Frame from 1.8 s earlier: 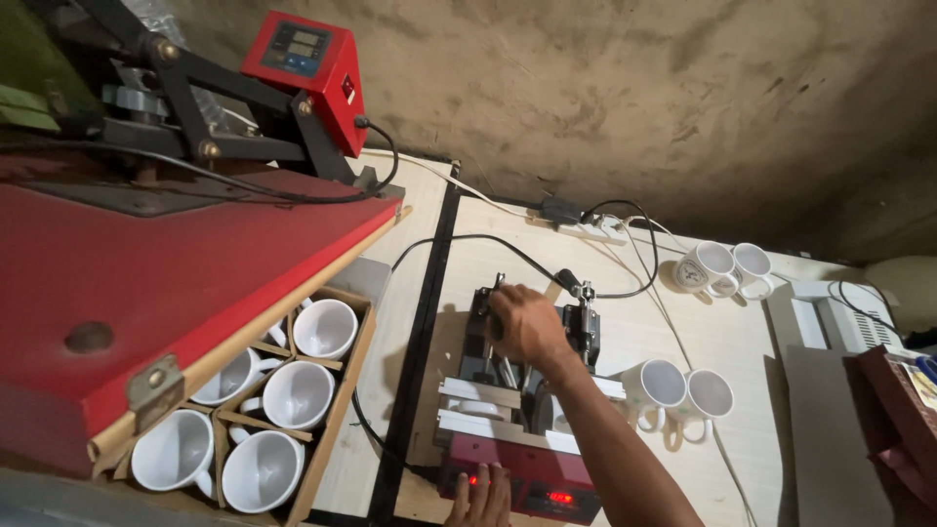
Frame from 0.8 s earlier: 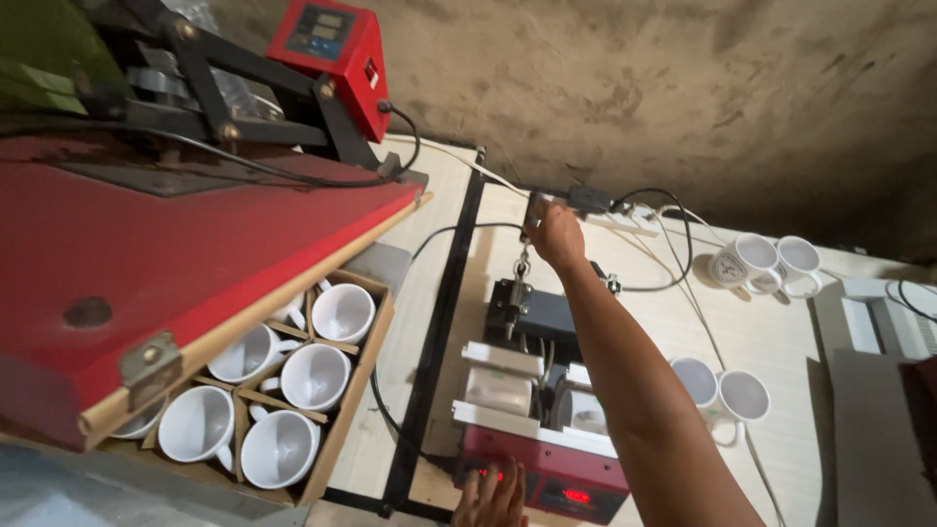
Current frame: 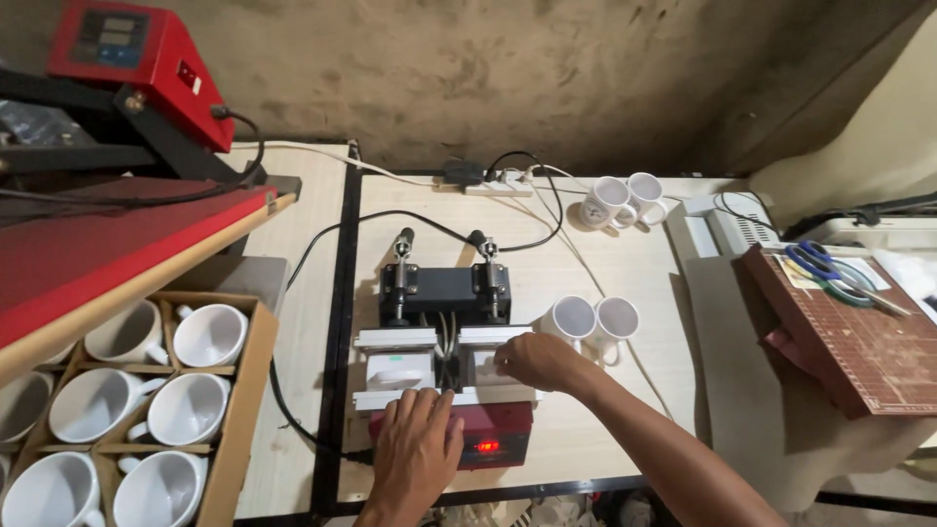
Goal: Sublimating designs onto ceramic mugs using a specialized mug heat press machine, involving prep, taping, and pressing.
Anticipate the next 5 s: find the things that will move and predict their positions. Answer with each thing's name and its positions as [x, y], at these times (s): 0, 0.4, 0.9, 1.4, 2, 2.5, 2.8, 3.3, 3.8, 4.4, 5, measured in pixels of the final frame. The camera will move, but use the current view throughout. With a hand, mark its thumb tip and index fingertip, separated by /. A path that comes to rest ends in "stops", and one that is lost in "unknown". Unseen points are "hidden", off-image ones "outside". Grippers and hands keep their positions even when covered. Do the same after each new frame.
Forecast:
white mug with taped transfer paper: [492, 367] [545, 378] [643, 376] [674, 246] [650, 244] stops
white mug with taped transfer paper: [400, 370] [400, 370] [400, 370] [400, 370] [400, 370] [400, 370] [388, 357] [367, 357] [317, 291] [532, 184] [597, 236]
left hand: [459, 426]/[446, 397] [485, 414]/[473, 388] [523, 396]/[511, 366] [534, 378]/[522, 349] [474, 361]/[458, 337] [389, 388]/[373, 379] [362, 373]/[349, 364] [274, 316]/[268, 302] [256, 273]/[255, 263] [396, 255]/[391, 245] [516, 284]/[508, 273]
right hand: [499, 366]/[502, 365] [541, 366]/[541, 373] [667, 354]/[664, 367] [684, 256]/[685, 268] [659, 267]/[665, 269] [473, 313]/[462, 308] [389, 362]/[392, 348] [360, 358]/[373, 358] [309, 288]/[319, 306] [548, 208]/[562, 211] [618, 253]/[627, 256]

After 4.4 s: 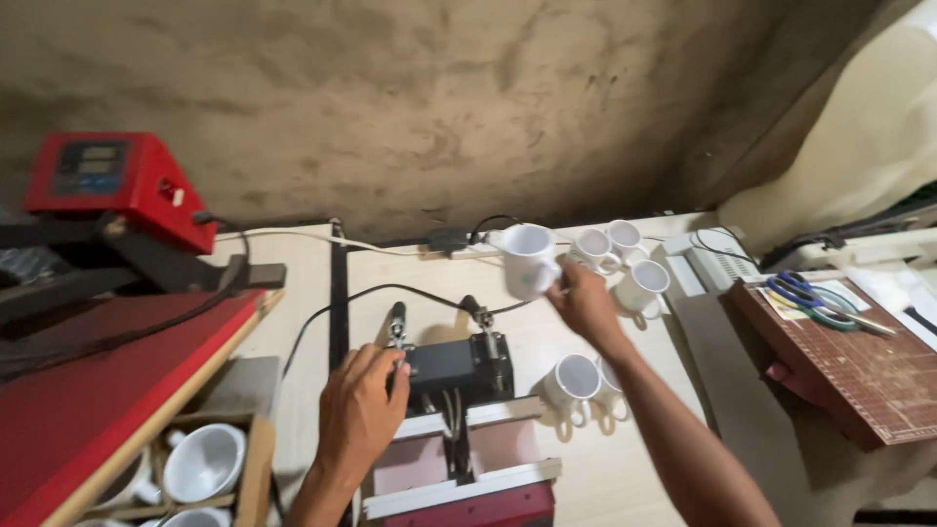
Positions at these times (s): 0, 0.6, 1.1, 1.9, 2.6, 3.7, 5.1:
white mug with taped transfer paper: [527, 259] [594, 291] stops
white mug with taped transfer paper: [611, 384] [611, 384] [611, 384] [622, 374] [658, 397] [620, 418] [566, 436]
white mug with taped transfer paper: [571, 382] [571, 382] [571, 382] [571, 382] [574, 391] [552, 349] [552, 349]
left hand: [405, 367]/[398, 356] [529, 372]/[518, 359] [600, 365]/[586, 357] [587, 361]/[577, 350] [575, 390]/[601, 358] [551, 346]/[542, 328] [497, 395]/[486, 377]
right hand: [547, 283]/[561, 284] [618, 307]/[627, 308] [622, 311]/[623, 312] [624, 413]/[622, 412] [674, 434]/[663, 435] [631, 416]/[629, 409] [564, 430]/[568, 425]

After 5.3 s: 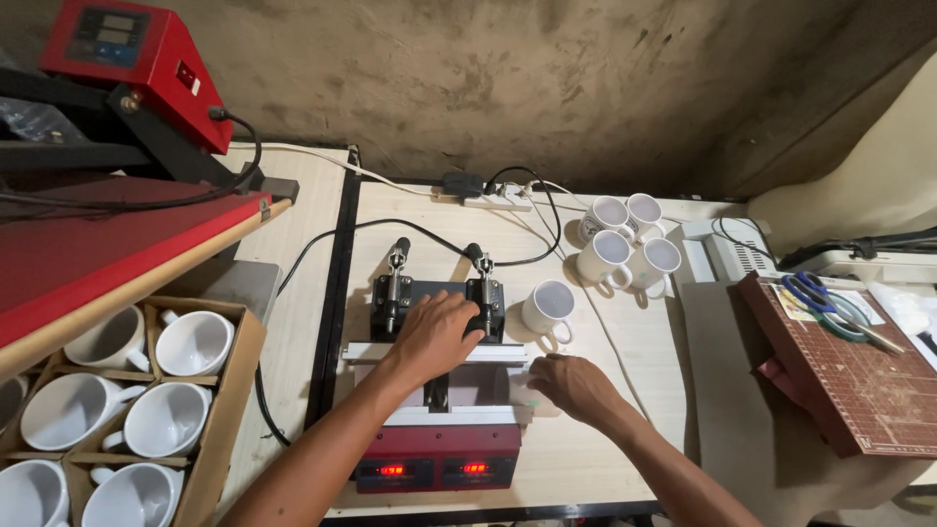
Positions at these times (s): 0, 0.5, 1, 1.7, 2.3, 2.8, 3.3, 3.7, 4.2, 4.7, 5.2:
white mug with taped transfer paper: [530, 386] [489, 383] [484, 383] [490, 396] stops
black-handled mug press lever: [474, 255] [474, 255] [474, 255] [474, 255] [477, 251] [485, 202] [495, 205] [498, 206] [504, 220] [502, 265] [491, 321]
left hand: [478, 335]/[472, 317] [470, 339]/[463, 317] [466, 344]/[459, 323] [477, 412]/[478, 415] [497, 441]/[486, 443] [494, 438]/[483, 444] [468, 382]/[464, 383] [441, 302]/[443, 298] [455, 286]/[441, 281] [449, 293]/[444, 293] [449, 311]/[445, 310]
right hand: [532, 382]/[537, 380] [487, 380]/[495, 380] [482, 382]/[492, 383] [503, 316]/[502, 319] [484, 227]/[478, 251] [490, 160]/[496, 183] [483, 156]/[480, 181] [485, 159]/[480, 184] [494, 187]/[493, 219] [495, 235]/[500, 261] [497, 308]/[491, 318]

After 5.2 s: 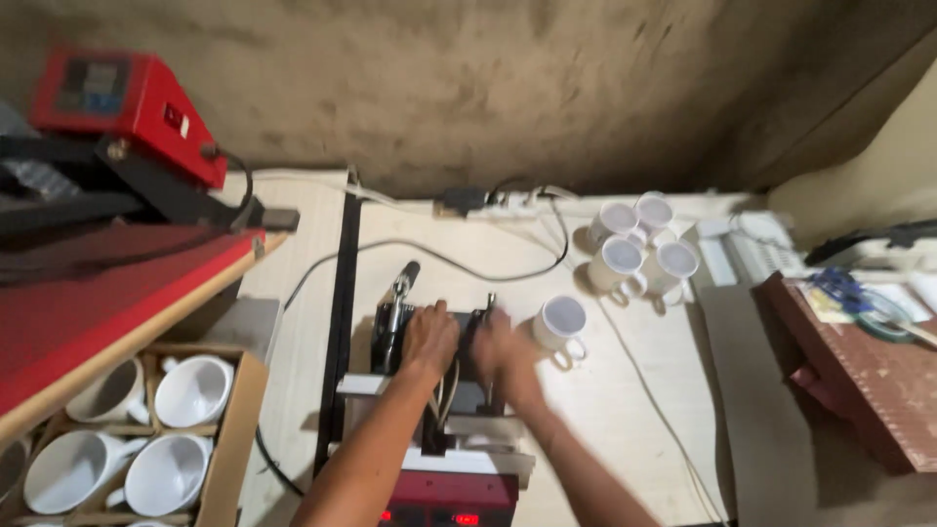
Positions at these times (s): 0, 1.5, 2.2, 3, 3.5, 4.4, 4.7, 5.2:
white mug with taped transfer paper: [558, 325] [558, 316] [362, 349] [328, 412] [324, 422] [373, 412] stops
black-handled mug press lever: [488, 335] [492, 316] stops
left hand: [448, 324]/[444, 323] [455, 317]/[445, 308] [253, 349]/[245, 333] [270, 347]/[263, 338] [270, 350]/[266, 340] [298, 350]/[293, 337] [320, 347]/[316, 337] [339, 337]/[338, 337]
right hand: [493, 321]/[488, 332] [582, 335]/[578, 341] [386, 323]/[388, 316] [312, 380]/[312, 377] [299, 415]/[300, 395] [346, 406]/[363, 402] stops

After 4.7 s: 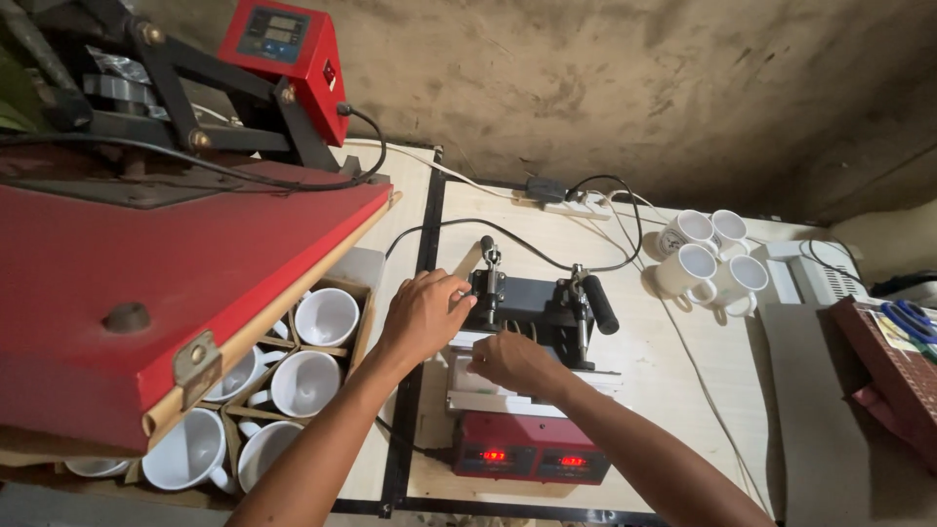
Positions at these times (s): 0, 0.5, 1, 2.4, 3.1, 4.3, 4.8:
black-handled mug press lever: [488, 247] [488, 247] [488, 247] [505, 189] [509, 201] [507, 193] [507, 193]
left hand: [473, 301]/[465, 294] [479, 298]/[473, 299] [471, 288]/[475, 291] [465, 282]/[471, 275] [472, 292]/[467, 282] stops
right hand: [470, 368]/[483, 367] [469, 368]/[479, 367] [467, 370]/[483, 371] [510, 130]/[497, 169] [488, 149]/[503, 170] [484, 369]/[488, 363] [485, 378]/[487, 377]

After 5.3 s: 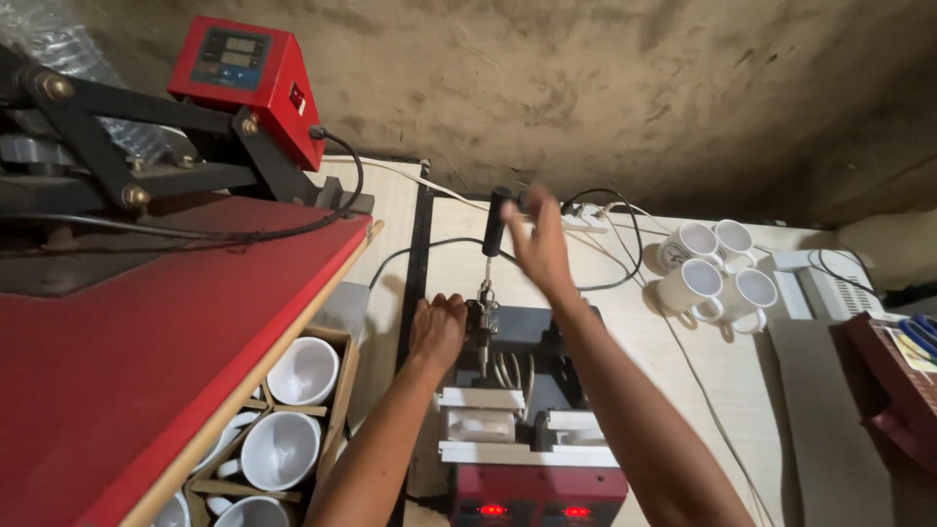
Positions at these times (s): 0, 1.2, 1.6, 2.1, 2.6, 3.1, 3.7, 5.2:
white mug with taped transfer paper: [690, 288] [690, 288] [690, 288] [690, 288] [690, 288] [690, 288] [690, 288] [669, 292]
black-handled mug press lever: [496, 221] [477, 309] [484, 344] [498, 337] stops
left hand: [459, 318]/[457, 317] [464, 327]/[461, 314] [461, 327]/[460, 326] [476, 437]/[476, 424] outside outside/[495, 521] outside/[485, 509] [699, 320]/[690, 324]
right hand: [507, 216]/[529, 199] [468, 289]/[486, 315] [477, 366]/[480, 341] outside outside outside/[589, 523] outside/[598, 518] [757, 316]/[748, 317]

